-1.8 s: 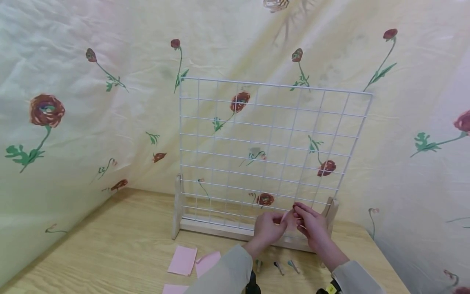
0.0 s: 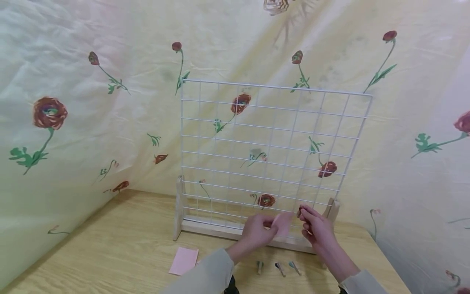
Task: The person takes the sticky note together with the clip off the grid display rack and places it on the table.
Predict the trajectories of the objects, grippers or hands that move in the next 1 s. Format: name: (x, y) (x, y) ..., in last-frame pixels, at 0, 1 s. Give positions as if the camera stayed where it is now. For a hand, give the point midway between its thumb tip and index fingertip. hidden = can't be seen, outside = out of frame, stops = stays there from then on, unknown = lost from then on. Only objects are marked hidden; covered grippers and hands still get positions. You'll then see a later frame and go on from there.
pink sticky note: (282, 225) (254, 252)
small reddish-brown clip: (299, 212) (297, 233)
left hand: (286, 225) (259, 251)
right hand: (309, 207) (306, 229)

